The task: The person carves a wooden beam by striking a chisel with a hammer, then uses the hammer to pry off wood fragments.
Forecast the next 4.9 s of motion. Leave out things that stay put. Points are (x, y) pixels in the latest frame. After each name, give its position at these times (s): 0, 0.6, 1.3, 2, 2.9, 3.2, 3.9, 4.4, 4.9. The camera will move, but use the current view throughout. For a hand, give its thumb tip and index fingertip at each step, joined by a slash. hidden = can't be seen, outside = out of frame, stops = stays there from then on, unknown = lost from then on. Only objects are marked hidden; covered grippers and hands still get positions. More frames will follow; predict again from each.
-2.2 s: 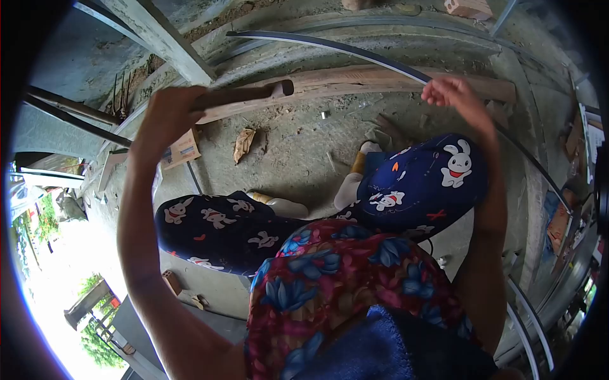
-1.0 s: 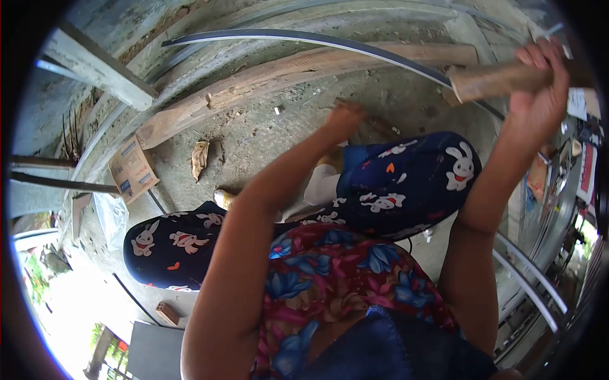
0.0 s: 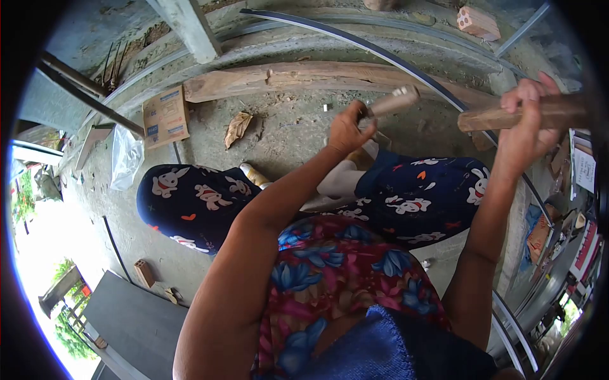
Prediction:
hammer with wooden handle: (542, 113) (445, 78) (382, 50) (353, 64) (315, 48) (321, 55) (360, 57) (385, 55) (386, 58)
chisel with wooden handle: (373, 110) (219, 23) (236, 63) (232, 66) (224, 69) (243, 60) (259, 81) (237, 90) (239, 87)
left hand: (374, 122)/(366, 111) (242, 19)/(237, 18) (291, 55)/(288, 53) (296, 59)/(294, 55) (300, 61)/(297, 45) (301, 57)/(294, 44) (331, 81)/(327, 63) (339, 84)/(334, 69) (339, 81)/(333, 66)
right hand: (527, 85)/(535, 74) (411, 60)/(415, 51) (357, 52)/(358, 45) (325, 69)/(339, 60) (294, 57)/(310, 39) (304, 64)/(319, 49) (338, 58)/(351, 53) (364, 50)/(374, 54) (365, 56)/(377, 61)

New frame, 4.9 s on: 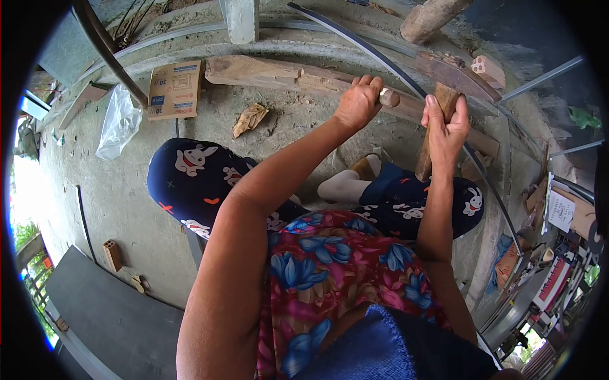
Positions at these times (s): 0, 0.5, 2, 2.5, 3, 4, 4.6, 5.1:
hammer with wooden handle: (444, 103) (420, 109) (428, 121) (429, 120) (432, 126) (417, 117) (433, 121) (431, 124)
chisel with wooden handle: (377, 96) (375, 92) (371, 89) (376, 89) (370, 85) (376, 88) (386, 97) (381, 89)
left hand: (377, 101)/(378, 87) (377, 99)/(376, 83) (373, 95)/(373, 82) (380, 95)/(380, 82) (375, 93)/(375, 76) (377, 96)/(378, 82) (386, 101)/(390, 91) (382, 93)/(383, 83)
right hand: (430, 96)/(435, 101) (407, 105)/(413, 105) (417, 113)/(425, 108) (416, 111)/(423, 111) (421, 118)/(427, 121) (405, 111)/(414, 107) (419, 113)/(426, 112) (418, 113)/(424, 117)

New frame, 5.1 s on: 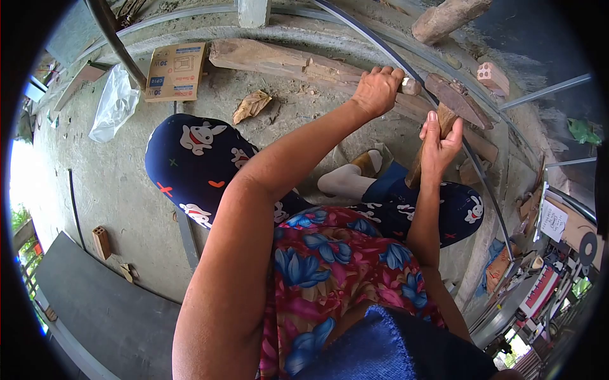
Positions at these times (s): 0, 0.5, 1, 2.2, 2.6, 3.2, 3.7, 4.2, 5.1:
hammer with wooden handle: (443, 123) (442, 122) (440, 119) (448, 124) (434, 119) (440, 121) (435, 120) (431, 130) (428, 138)
chisel with wooden handle: (392, 85) (388, 78) (382, 77) (391, 90) (388, 97) (382, 85) (384, 83) (389, 89) (383, 95)
left hand: (393, 88)/(395, 78) (387, 81)/(390, 74) (384, 86)/(384, 71) (390, 93)/(398, 84) (386, 103)/(394, 90) (381, 90)/(390, 80) (382, 89)/(392, 79) (388, 94)/(398, 85) (387, 99)/(396, 93)
right hand: (431, 111)/(436, 116) (430, 112)/(435, 118) (430, 107)/(434, 106) (435, 115)/(440, 114) (422, 114)/(426, 113) (428, 115)/(432, 115) (422, 111)/(427, 116) (423, 121)/(426, 124) (423, 129)/(422, 132)

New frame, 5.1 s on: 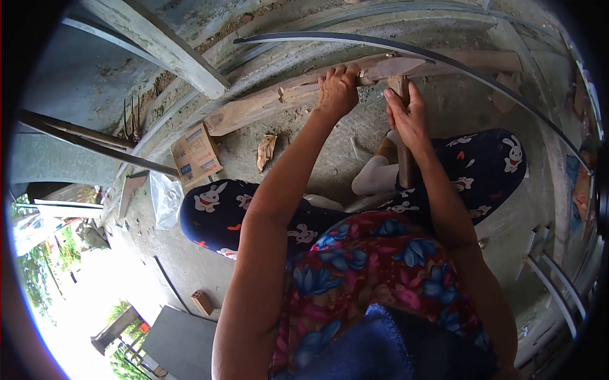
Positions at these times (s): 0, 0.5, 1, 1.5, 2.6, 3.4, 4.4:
hammer with wooden handle: (400, 95) (402, 91) (419, 87) (404, 92) (402, 94) (401, 82) (356, 85)
chisel with wooden handle: (344, 81) (352, 81) (350, 76) (347, 79) (351, 81) (260, 63) (244, 110)
left hand: (351, 82)/(356, 70) (357, 83)/(361, 71) (356, 79)/(359, 67) (357, 79)/(361, 68) (361, 86)/(365, 76) (271, 51)/(262, 48) (226, 101)/(231, 105)
right hand: (386, 90)/(391, 93) (391, 86)/(395, 89) (405, 78)/(408, 82) (391, 87)/(397, 88) (390, 89)/(399, 85) (388, 77)/(390, 80) (343, 89)/(347, 84)

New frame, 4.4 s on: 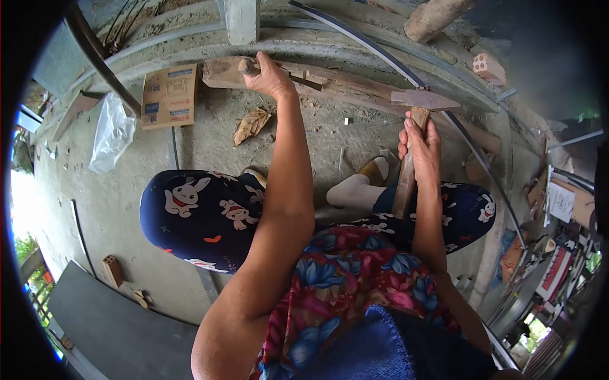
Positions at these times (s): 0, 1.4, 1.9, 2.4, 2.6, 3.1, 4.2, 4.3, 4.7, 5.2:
hammer with wooden handle: (418, 123) (267, 43) (208, 61) (225, 57) (234, 49) (271, 29) (214, 59) (228, 63) (243, 57) (331, 44)
chisel with wooden handle: (273, 73) (260, 78) (264, 76) (274, 75) (273, 73) (265, 76) (269, 74) (270, 75) (267, 77) (272, 82)
left hand: (258, 51)/(260, 59) (254, 60)/(253, 67) (257, 61)/(254, 61) (268, 57)/(265, 60) (271, 58)/(264, 57) (261, 61)/(258, 66) (267, 58)/(259, 59) (266, 57)/(257, 59) (265, 60)/(259, 62) (266, 69)/(268, 75)
right hand: (407, 120)/(406, 116) (252, 57)/(266, 40) (211, 75)/(213, 56) (228, 66)/(228, 51) (236, 61)/(238, 43) (261, 51)/(276, 26) (216, 69)/(218, 51) (233, 70)/(234, 53) (249, 64)/(250, 47) (316, 52)/(325, 45)

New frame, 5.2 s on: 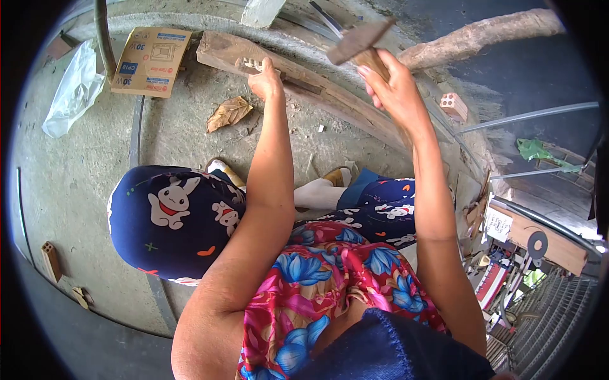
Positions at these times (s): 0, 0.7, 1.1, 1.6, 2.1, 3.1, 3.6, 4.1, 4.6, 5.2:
hammer with wooden handle: (373, 66) (438, 143) (459, 172) (456, 179) (433, 174) (442, 176) (444, 180) (411, 165) (443, 174) (431, 170)
chisel with wooden handle: (268, 73) (370, 109) (379, 120) (381, 119) (382, 118) (384, 113) (384, 125) (376, 123) stops
left hand: (267, 58)/(265, 65) (376, 120)/(380, 107) (383, 127)/(391, 119) (383, 125)/(393, 117) (386, 124)/(394, 115) (387, 122)/(393, 113) (386, 128)/(393, 122) (387, 127)/(393, 120) stops
right hand: (359, 70)/(363, 64) (437, 137)/(431, 134) (462, 165)/(455, 164) (458, 173)/(452, 173) (433, 167)/(430, 167) (439, 168)/(435, 168) (450, 171)/(443, 170) (411, 163)/(406, 160) (445, 169)/(438, 168) (434, 163)/(427, 164)

